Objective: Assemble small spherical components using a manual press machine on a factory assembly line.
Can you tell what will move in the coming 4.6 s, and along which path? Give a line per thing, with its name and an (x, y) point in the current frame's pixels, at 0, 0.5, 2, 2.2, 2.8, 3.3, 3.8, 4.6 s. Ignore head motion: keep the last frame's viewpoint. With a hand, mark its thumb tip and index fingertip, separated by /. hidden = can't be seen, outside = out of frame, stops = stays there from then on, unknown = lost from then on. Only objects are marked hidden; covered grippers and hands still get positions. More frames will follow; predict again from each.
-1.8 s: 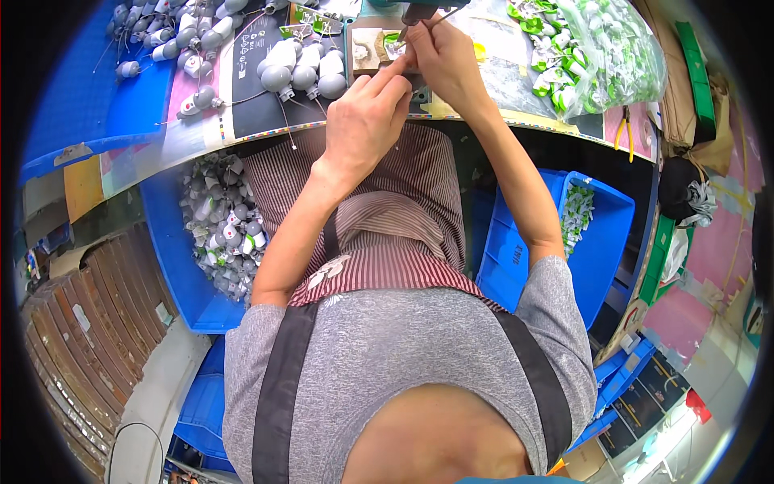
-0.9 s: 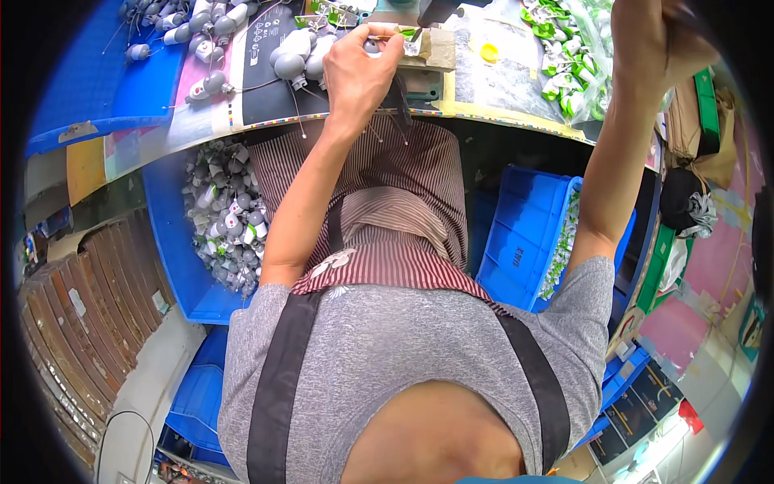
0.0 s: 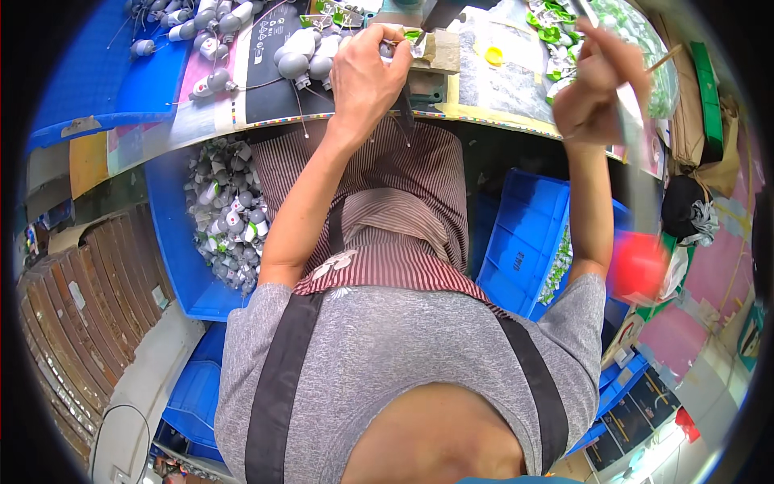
thin wooden stick: (657, 64) hidden hidden (441, 43) (525, 50) (482, 35) (453, 25) hidden
grey bulb-shaped component with wire: (387, 51) (372, 57) hidden hidden hidden hidden hidden hidden
grey bulb-shaped component with wire: hidden hidden (343, 76) (366, 80) (353, 79) hidden hidden (371, 58)
left hand: (403, 45)/(395, 42) (391, 43)/(385, 47) (355, 62)/(342, 55) (384, 60)/(377, 44) (382, 57)/(378, 54) (419, 87)/(417, 81) (416, 92)/(415, 86) (396, 45)/(387, 44)
right hand: (597, 37)/(576, 14) outside (421, 61)/(425, 52) (410, 57)/(412, 46) (503, 33)/(500, 47) (472, 20)/(459, 35) (433, 17)/(426, 27) unknown

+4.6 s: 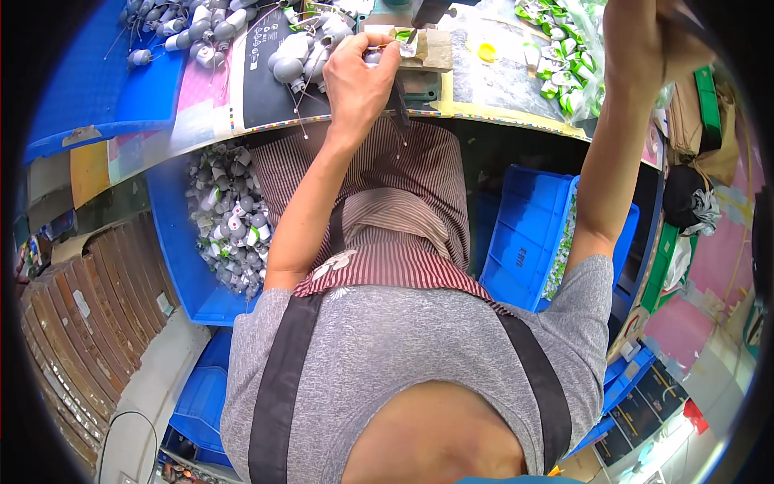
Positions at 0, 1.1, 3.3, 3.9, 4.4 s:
thin wooden stick: hidden hidden (533, 53) (484, 34) (448, 28)
grey bulb-shaped component with wire: hidden hidden (324, 53) (390, 90) (387, 76)
left hand: (397, 44)/(388, 43) (393, 48)/(384, 45) (331, 24)/(336, 18) (410, 81)/(408, 75) (416, 93)/(414, 85)

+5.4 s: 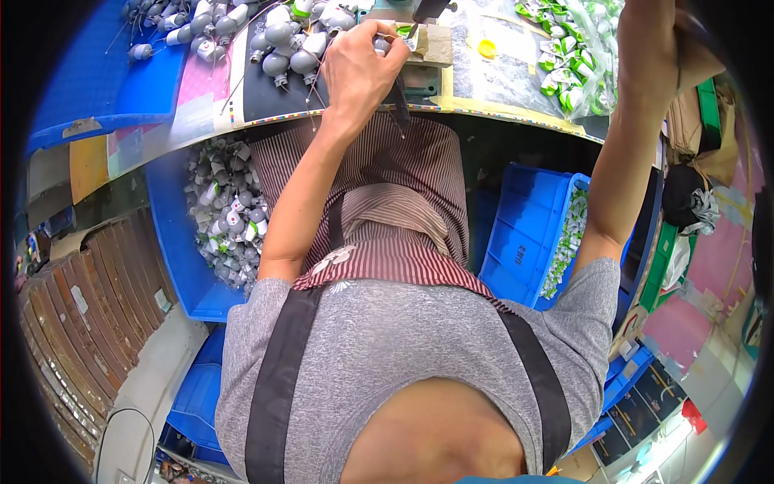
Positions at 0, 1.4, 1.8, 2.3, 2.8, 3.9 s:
thin wooden stick: (678, 75) (649, 38) (667, 102) (642, 115) (632, 57) (602, 66)
metal press lever with red knob: hidden (606, 127) (709, 108) (671, 121) (595, 129) (572, 119)
left hand: (400, 43)/(392, 39) (399, 41)/(393, 37) (400, 40)/(392, 36) (397, 37)/(391, 33) (400, 37)/(389, 30) (408, 50)/(394, 22)

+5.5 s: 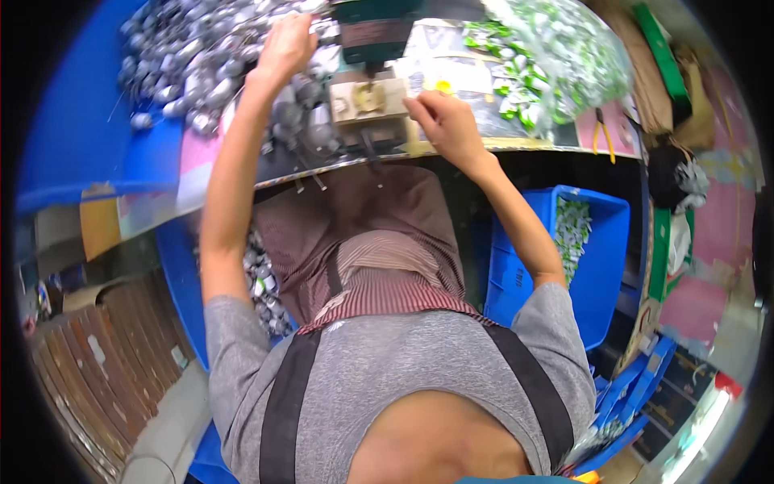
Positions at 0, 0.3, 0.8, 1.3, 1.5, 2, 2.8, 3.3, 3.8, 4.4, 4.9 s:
thin wooden stick: hidden (474, 72) (478, 78) (402, 107) (429, 98) (484, 82) (406, 75) hidden hidden (515, 87) hidden
metal press lever with red knob: hidden hidden hidden hidden hidden hidden hidden hidden (592, 19) (485, 129) hidden
grey bulb-shaped component with wire: hidden hidden (240, 53) (337, 141) (331, 139) (339, 125) (345, 117) (349, 112) (349, 106) (351, 109) (345, 112)
green and white plastic shell: hidden hidden (465, 56) (372, 92) stops
left hand: (322, 37)/(316, 29) (309, 33)/(303, 28) (237, 16)/(255, 9) (343, 105)/(348, 102) (349, 106)/(349, 106) (366, 110)/(364, 111) (392, 141)/(388, 134) (371, 103)/(363, 103) (365, 94)/(358, 92) (368, 96)/(361, 96) (359, 100)/(353, 100)
right hand: (418, 100)/(425, 107) (473, 53)/(473, 44) (465, 61)/(466, 53) (373, 105)/(378, 98) (404, 95)/(400, 90) (462, 71)/(461, 84) (384, 76)/(382, 85) outside outside/(515, 12) (448, 88)/(451, 75) outside

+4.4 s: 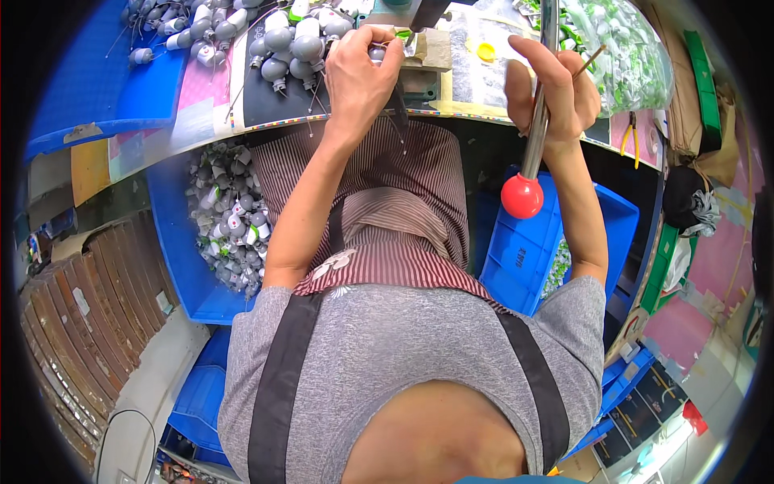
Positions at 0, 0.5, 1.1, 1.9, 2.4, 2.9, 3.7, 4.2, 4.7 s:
thin wooden stick: (582, 68) hidden hidden (543, 52) (463, 72) (462, 73) (500, 55) (519, 47) (461, 33)
grey bulb-shaped component with wire: hidden hidden hidden hidden (193, 35) (355, 93) (354, 74) (358, 69) hidden
green and white plastic shell: hidden hidden hidden (528, 32) (430, 58) (409, 47) stops
left hand: (399, 41)/(390, 41) (387, 45)/(380, 44) (401, 49)/(392, 46) (248, 26)/(239, 15) (178, 21)/outside (369, 57)/(370, 52) (389, 47)/(385, 48) (395, 56)/(390, 55) (416, 95)/(416, 89)

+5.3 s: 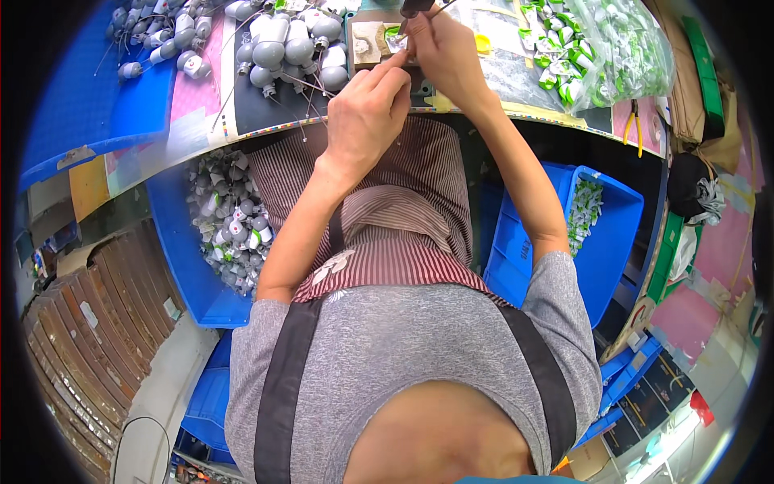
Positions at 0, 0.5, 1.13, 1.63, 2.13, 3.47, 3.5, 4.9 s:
thin wooden stick: (432, 17) (490, 4) (663, 19) (582, 50) hidden (521, 64) (505, 66) (479, 26)
metal press lever with red knob: hidden hidden (636, 121) (537, 97) hidden hidden hidden hidden
grey bulb-shaped component with wire: hidden hidden hidden hidden hidden (157, 99) (172, 95) (389, 100)
green and white plastic shell: hidden hidden hidden hidden hidden (501, 27) (479, 28) (393, 37)
left hand: (403, 87)/(401, 81) (387, 44)/(377, 38) (390, 40)/(383, 38) (387, 42)/(379, 38) (390, 42)/(381, 38) (119, 114)/(143, 73) (135, 96)/(164, 56) (407, 80)/(403, 75)
right hand: (414, 14)/(419, 30) outside outside/(574, 6) (510, 38)/(512, 30) unknown

